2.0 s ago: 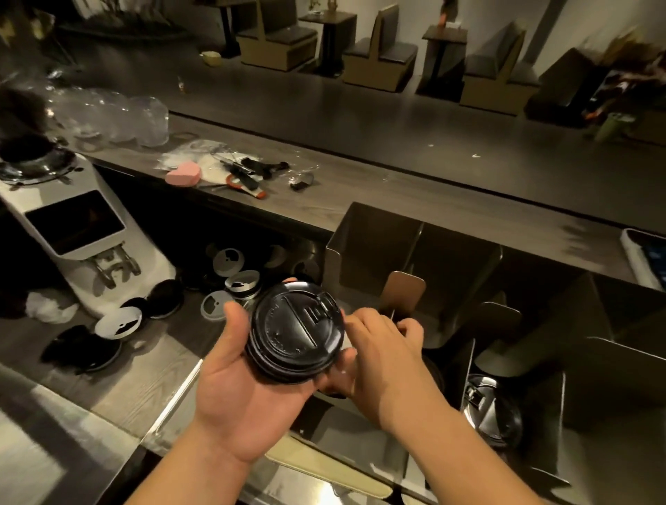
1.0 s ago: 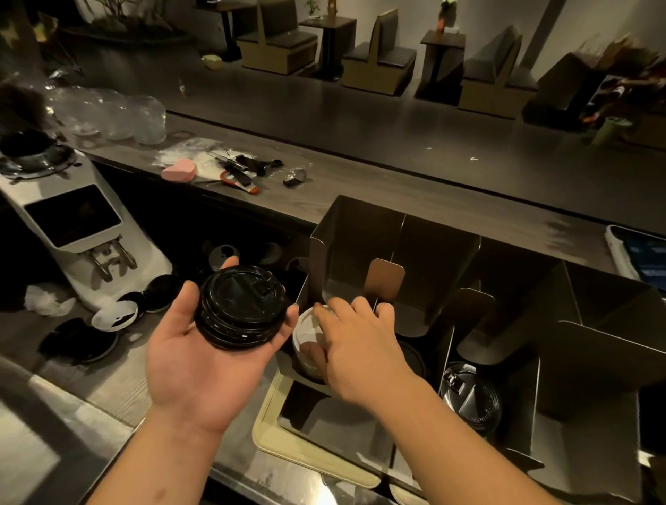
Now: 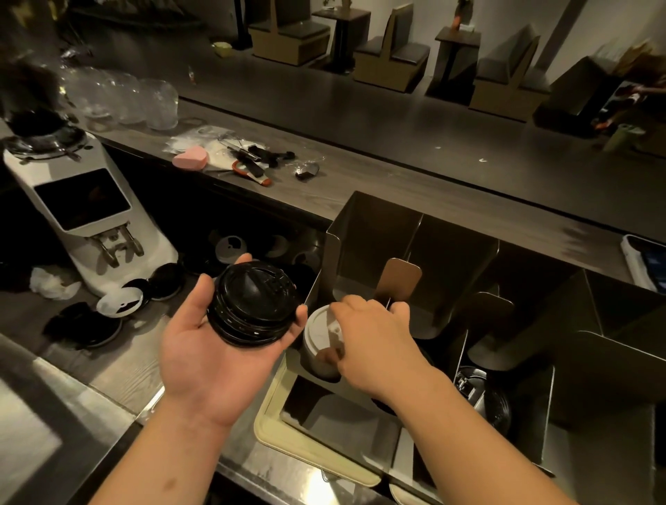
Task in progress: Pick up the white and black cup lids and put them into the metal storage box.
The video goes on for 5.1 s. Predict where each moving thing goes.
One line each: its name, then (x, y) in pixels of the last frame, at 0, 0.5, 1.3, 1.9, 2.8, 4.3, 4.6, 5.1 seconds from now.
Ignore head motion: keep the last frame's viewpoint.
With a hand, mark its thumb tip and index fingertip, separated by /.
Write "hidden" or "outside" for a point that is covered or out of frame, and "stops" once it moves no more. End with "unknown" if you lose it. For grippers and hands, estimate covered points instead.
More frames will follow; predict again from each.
glossy black cup lid: (255, 298) (373, 329) (474, 401) (485, 404) (523, 413) hidden hidden hidden
glossy black cup lid: (253, 317) (345, 328) (398, 354) (441, 366) (604, 366) (479, 399) (474, 396) (491, 411)
white cup lid: (324, 331) hidden hidden (339, 331) stops
left hand: (216, 274)/(260, 254) (372, 338)/(368, 288) (374, 310)/(404, 299) (430, 331)/(429, 308) (419, 325)/(423, 319) (348, 328)/(349, 332) (375, 346)/(378, 352) (417, 376)/(417, 376)
right hand: (324, 340)/(325, 303) (349, 369)/(378, 303) (473, 415)/(478, 356) (472, 406)/(474, 347) (574, 409)/(594, 314) (464, 400)/(476, 349) (473, 410)/(473, 349) (511, 401)/(500, 358)

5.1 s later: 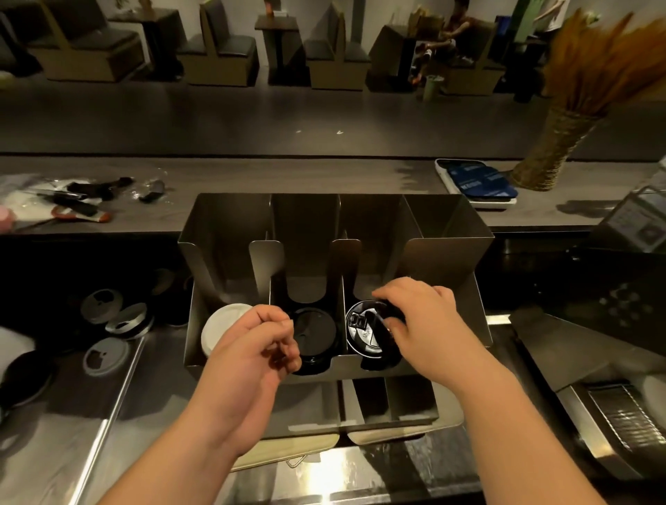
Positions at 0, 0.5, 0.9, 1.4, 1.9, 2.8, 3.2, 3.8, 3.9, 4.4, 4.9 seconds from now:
white cup lid: outside outside outside outside outside outside outside outside (0, 360) (92, 334) (184, 331)
black cup lid: hidden hidden hidden hidden outside outside outside outside outside outside (126, 271)
black cup lid: hidden hidden hidden hidden outside outside outside outside outside outside (104, 273)
left hand: (296, 330)/(293, 330) (290, 332)/(290, 335) (292, 330)/(294, 334) (295, 329)/(291, 332) (180, 336)/(176, 335) outside outside outside outside outside (75, 275)/(100, 276)
right hand: (386, 314)/(368, 286) (374, 343)/(352, 307) (386, 347)/(355, 310) (373, 345)/(360, 294) (218, 308)/(212, 307) outside outside outside outside (103, 320)/(88, 292) (197, 392)/(156, 289)

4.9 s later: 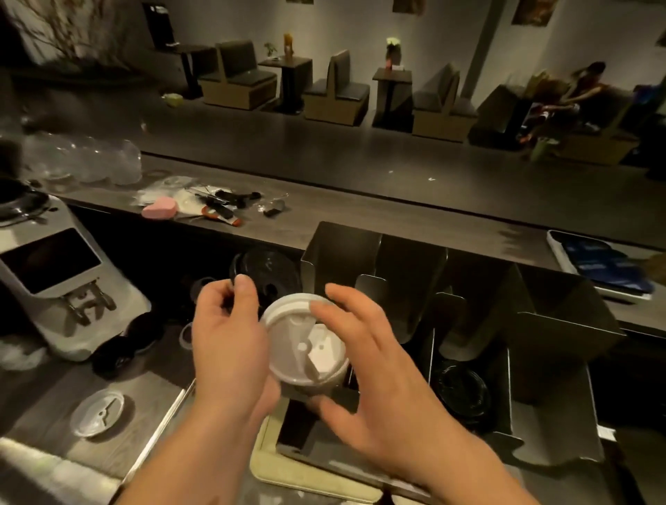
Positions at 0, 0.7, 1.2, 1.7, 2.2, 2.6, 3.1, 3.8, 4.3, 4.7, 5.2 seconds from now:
white cup lid: (305, 340) (315, 328) (309, 342) (323, 339) stops
black cup lid: (271, 277) (235, 247) (239, 253) (277, 250) (360, 317) (428, 290) (393, 365) (380, 369) hidden hidden hidden
black cup lid: (250, 273) (217, 249) (224, 259) (258, 256) (331, 339) (324, 302) (330, 278) (315, 288) (367, 326) (381, 354) (380, 364)
left hand: (241, 272)/(255, 277) (211, 258)/(220, 258) (212, 258)/(219, 260) (243, 256)/(249, 268) (327, 295)/(345, 300) (304, 286)/(307, 289) (313, 278)/(312, 267) (321, 301)/(311, 276) (353, 315)/(365, 315) (376, 333)/(386, 337) (345, 313)/(350, 313)
right hand: (305, 399)/(305, 301) (293, 353)/(317, 303) (296, 349)/(321, 311) (323, 311)/(333, 269) (373, 358)/(349, 295) (425, 327)/(441, 268) (368, 378)/(399, 319) (365, 381)/(400, 362) (373, 362)/(387, 299) (371, 386)/(390, 316) (364, 379)/(396, 353)

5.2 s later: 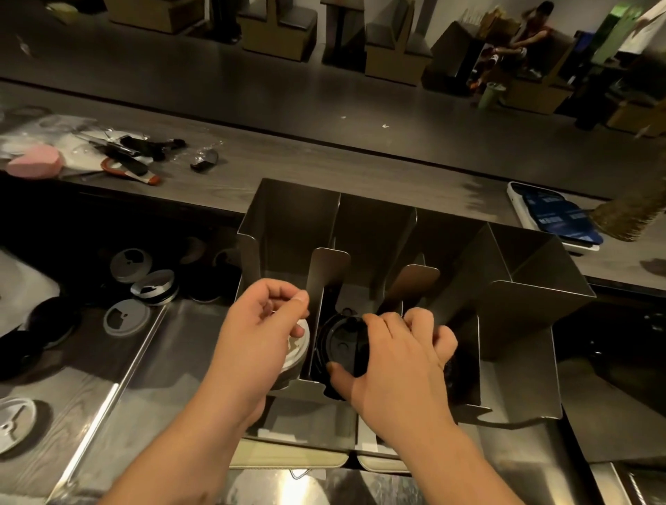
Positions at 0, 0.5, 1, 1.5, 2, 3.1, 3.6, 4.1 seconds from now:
white cup lid: (14, 424) (14, 424) (14, 424) (14, 424) (14, 424) (14, 424) (5, 419) outside
black cup lid: (16, 354) (16, 354) (16, 354) (16, 354) (16, 354) (16, 354) (16, 354) (30, 354)
left hand: (301, 297)/(307, 297) (319, 311)/(322, 310) (312, 309)/(315, 307) (303, 314)/(303, 314) (293, 324)/(298, 330) (145, 372)/(146, 377) (25, 422)/outside outside
right hand: (327, 367)/(361, 331) (332, 365)/(347, 309) (336, 365)/(336, 306) (327, 359)/(350, 317) (379, 318)/(372, 305) (131, 388)/(139, 389) (23, 392)/(33, 378) (33, 338)/(47, 321)

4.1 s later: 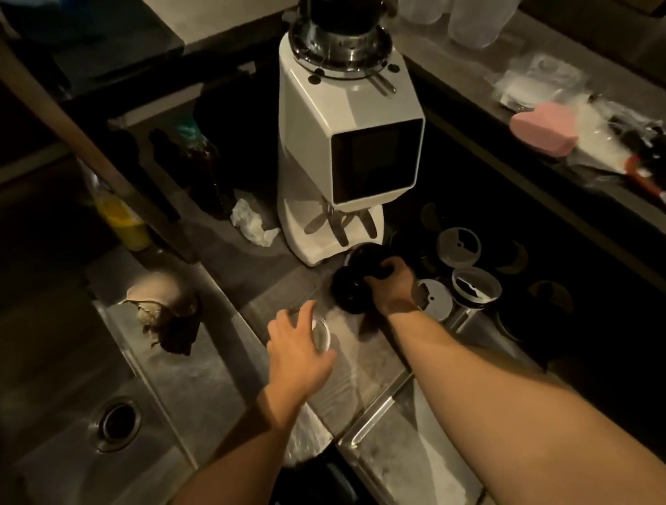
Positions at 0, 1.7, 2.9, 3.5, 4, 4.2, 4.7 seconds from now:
black cup lid: (354, 288) hidden outside outside outside outside outside
glossy black cup lid: (369, 261) hidden outside outside outside outside outside

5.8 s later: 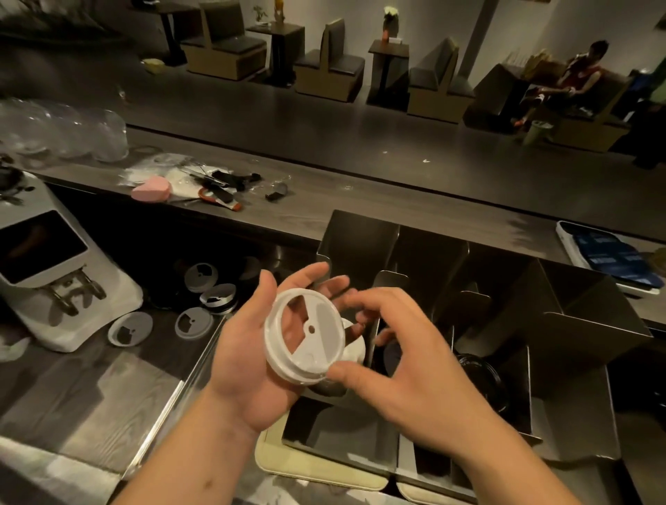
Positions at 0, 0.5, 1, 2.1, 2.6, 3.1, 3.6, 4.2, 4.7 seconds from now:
white cup lid: (305, 335) (346, 329) (332, 343) hidden hidden (353, 350) hidden hidden hidden
white cup lid: (130, 329) (130, 329) (130, 329) (128, 328) (151, 332) (127, 348) (147, 273) (189, 240) (177, 243)
white cup lid: (194, 324) (194, 324) (194, 324) (194, 324) (195, 322) (172, 332) (171, 292) (244, 288) (249, 299)
white cup lid: (219, 296) (219, 296) (219, 296) (219, 296) (220, 303) (204, 309) (268, 266) (328, 339) (328, 340)
left hand: (270, 272)/(330, 273) (272, 287)/(283, 284) (292, 320)/(298, 319) (161, 345)/(161, 330) (192, 340)/(187, 316) (167, 347)/(167, 351) (171, 306)/(168, 302) (229, 277)/(230, 255) (209, 285)/(231, 273)
right hand: (322, 369)/(331, 306) (318, 355)/(322, 305) (319, 360)/(312, 323) (198, 327)/(201, 313) (218, 313)/(216, 311) (200, 322)/(197, 323) (285, 253)/(275, 230) (345, 321)/(340, 296) (342, 314)/(337, 289)

